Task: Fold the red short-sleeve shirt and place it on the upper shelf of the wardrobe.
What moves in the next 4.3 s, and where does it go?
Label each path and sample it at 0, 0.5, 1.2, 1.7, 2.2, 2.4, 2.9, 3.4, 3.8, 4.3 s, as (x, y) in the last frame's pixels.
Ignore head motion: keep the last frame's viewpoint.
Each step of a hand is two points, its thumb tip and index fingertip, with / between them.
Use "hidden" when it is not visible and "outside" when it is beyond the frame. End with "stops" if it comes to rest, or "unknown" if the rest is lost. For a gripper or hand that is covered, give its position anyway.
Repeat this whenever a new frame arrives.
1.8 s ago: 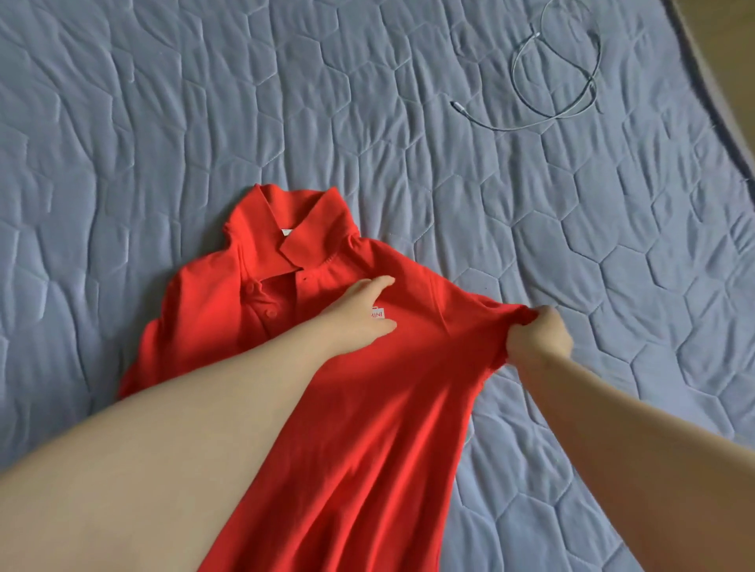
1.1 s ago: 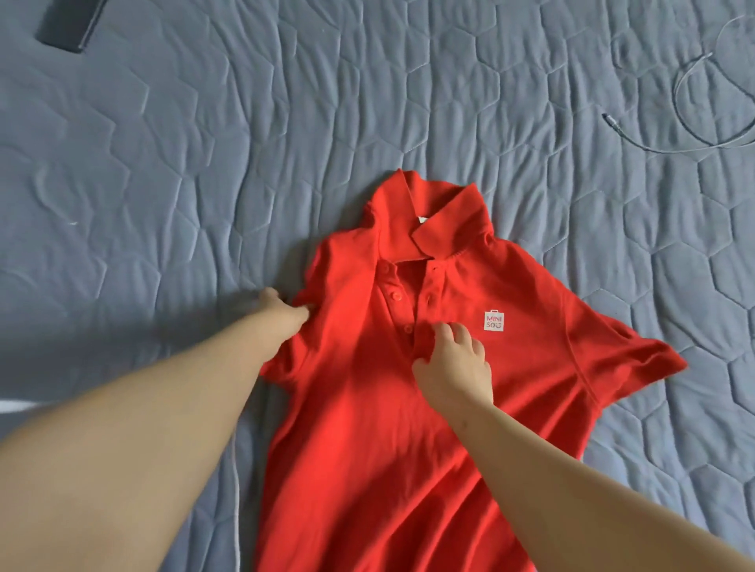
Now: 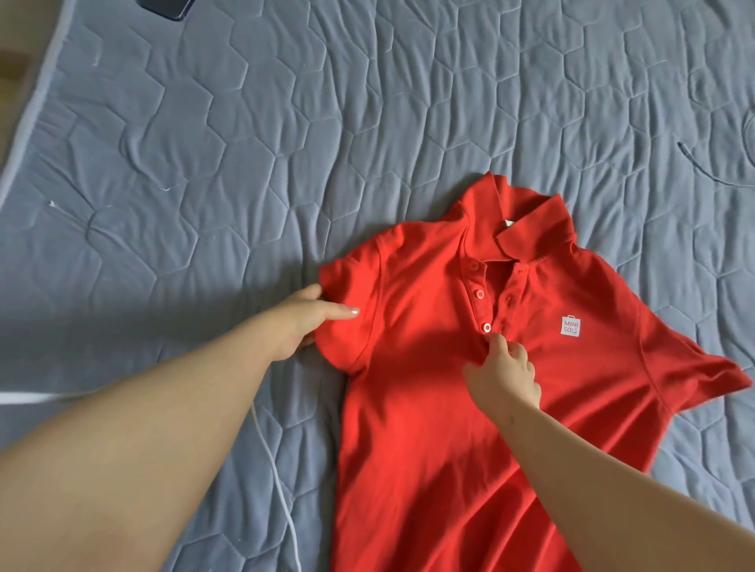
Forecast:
red short-sleeve polo shirt: (472, 419) (459, 435) (475, 441) (483, 444) (474, 440) (473, 431) (475, 429) (474, 442) (476, 450) (481, 438)
left hand: (360, 312)/(348, 296) (287, 351)/(287, 306) (368, 495)/(364, 486) outside/(299, 556) outside outside outside outside outside outside
right hand: (471, 362)/(487, 336) (454, 381)/(473, 350) (501, 558)/(511, 517) outside outside outside outside outside outside outside

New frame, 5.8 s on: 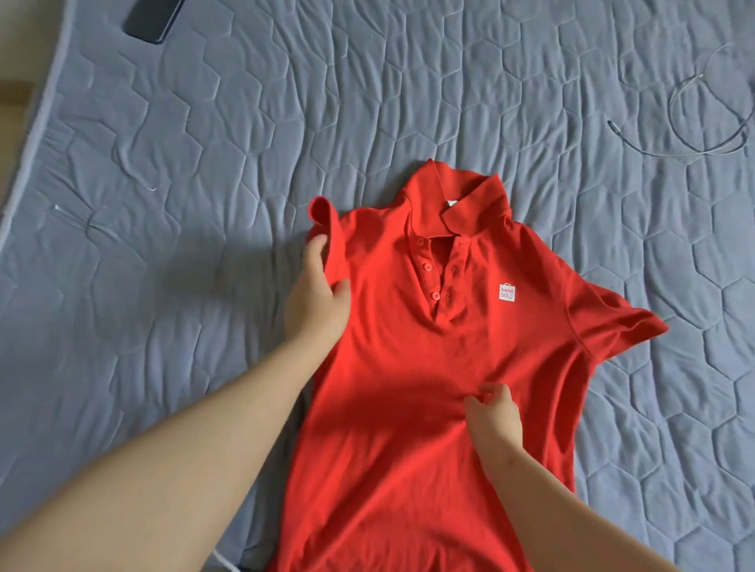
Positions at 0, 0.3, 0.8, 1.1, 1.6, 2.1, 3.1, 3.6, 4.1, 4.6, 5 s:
red short-sleeve polo shirt: (431, 383) (453, 377) (465, 382) (461, 378) (472, 382) (472, 386) (497, 416) (493, 409) (422, 382) (381, 375) (379, 377)
left hand: (338, 274)/(316, 228) (425, 330)/(391, 288) (473, 332)/(457, 290) (472, 326)/(457, 289) (470, 326)/(455, 291) (484, 292)/(465, 288) (558, 342)/(547, 303) (540, 327)/(540, 328) (427, 309)/(442, 263) (350, 309)/(342, 255) (323, 400)/(309, 390)
right hand: (470, 399)/(479, 384) (581, 375)/(600, 375) (609, 327)/(612, 336) (609, 335)/(609, 347) (656, 327)/(646, 331) (611, 337)/(613, 319) (551, 459)/(567, 458) (557, 501)/(575, 495) (413, 503)/(429, 493) (301, 487)/(306, 475) (357, 521)/(356, 520)

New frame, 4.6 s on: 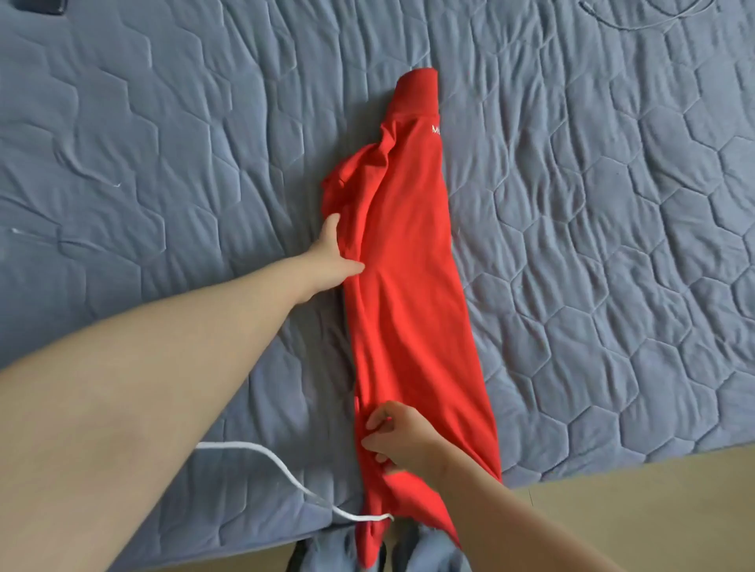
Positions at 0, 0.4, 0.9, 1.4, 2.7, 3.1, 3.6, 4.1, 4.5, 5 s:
red short-sleeve polo shirt: (413, 318) (410, 322) (409, 328) (406, 332) (412, 357) (420, 386) (442, 517) (422, 374) (401, 272) (393, 261)
left hand: (363, 263)/(338, 212) (362, 359)/(344, 355) (351, 488)/(344, 497) (401, 476)/(376, 456) (407, 499)/(396, 495) (428, 525)/(399, 506) outside (379, 442)/(411, 483) (348, 218)/(308, 213) (364, 323)/(328, 334)
right hand: (367, 444)/(369, 431) (427, 458)/(427, 457) (448, 493)/(447, 486) (462, 481)/(476, 454) (481, 517)/(484, 523) (527, 526)/(532, 538) outside (511, 430)/(514, 387) (487, 219)/(519, 197) (431, 328)/(445, 318)

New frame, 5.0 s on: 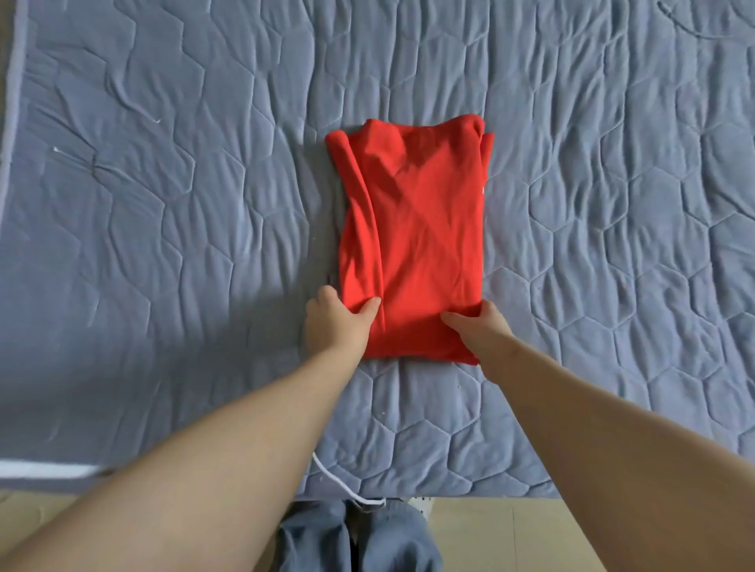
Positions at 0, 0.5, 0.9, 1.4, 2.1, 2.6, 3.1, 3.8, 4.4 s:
red short-sleeve polo shirt: (413, 242) (410, 305) (411, 303) (412, 272) hidden hidden hidden hidden hidden
left hand: (373, 295)/(335, 301) (337, 408)/(325, 395) (387, 283)/(375, 299) (383, 258)/(361, 237) unknown
right hand: (440, 313)/(456, 307) (440, 397)/(452, 409) (436, 297)/(452, 296) (463, 253)/(510, 183) unknown

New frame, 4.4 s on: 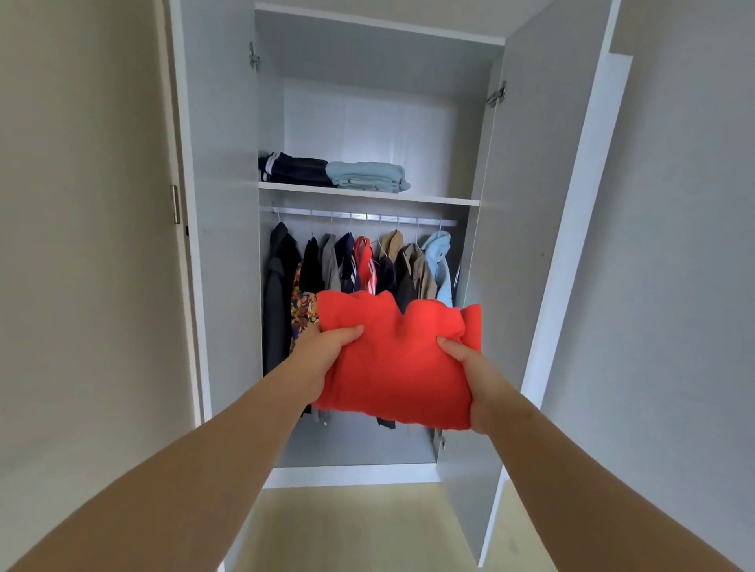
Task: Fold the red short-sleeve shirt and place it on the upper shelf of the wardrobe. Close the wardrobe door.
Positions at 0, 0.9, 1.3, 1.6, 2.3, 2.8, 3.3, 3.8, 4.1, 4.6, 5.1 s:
red short-sleeve polo shirt: (398, 363) (374, 220) (395, 175) (414, 169) (422, 185) (418, 186) stops
left hand: (365, 323)/(352, 318) (354, 202)/(355, 207) (377, 163)/(377, 166) (394, 159)/(395, 160) (410, 171)/(407, 168) (395, 173)/(393, 172) (391, 172)/(388, 175) (390, 174)/(388, 176) (390, 182)/(391, 171) (370, 188)/(372, 180) (308, 188)/(313, 187)
right hand: (428, 340)/(432, 347) (401, 215)/(400, 215) (420, 173)/(417, 170) (436, 166)/(436, 161) (426, 177)/(436, 174) (429, 189)/(424, 188) (403, 187)/(404, 182) (400, 191)/(398, 186) (401, 189)/(400, 190) (387, 190)/(384, 186) (328, 190)/(325, 192)

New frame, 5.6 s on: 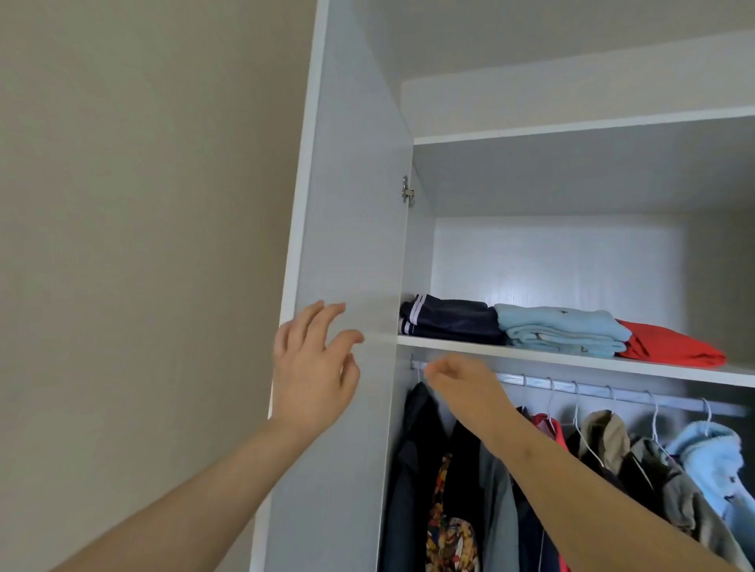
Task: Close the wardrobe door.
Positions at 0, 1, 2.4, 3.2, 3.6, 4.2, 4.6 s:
white wardrobe door: (342, 295) (429, 318) (480, 327) (627, 350) stops
left hand: (342, 357)/(353, 342) (481, 390)/(451, 326) (567, 376)/(552, 340) outside outside outside (704, 375)/(753, 366)
right hand: (428, 365)/(422, 375) (538, 419)/(530, 415) (700, 429)/(689, 421) outside outside outside outside

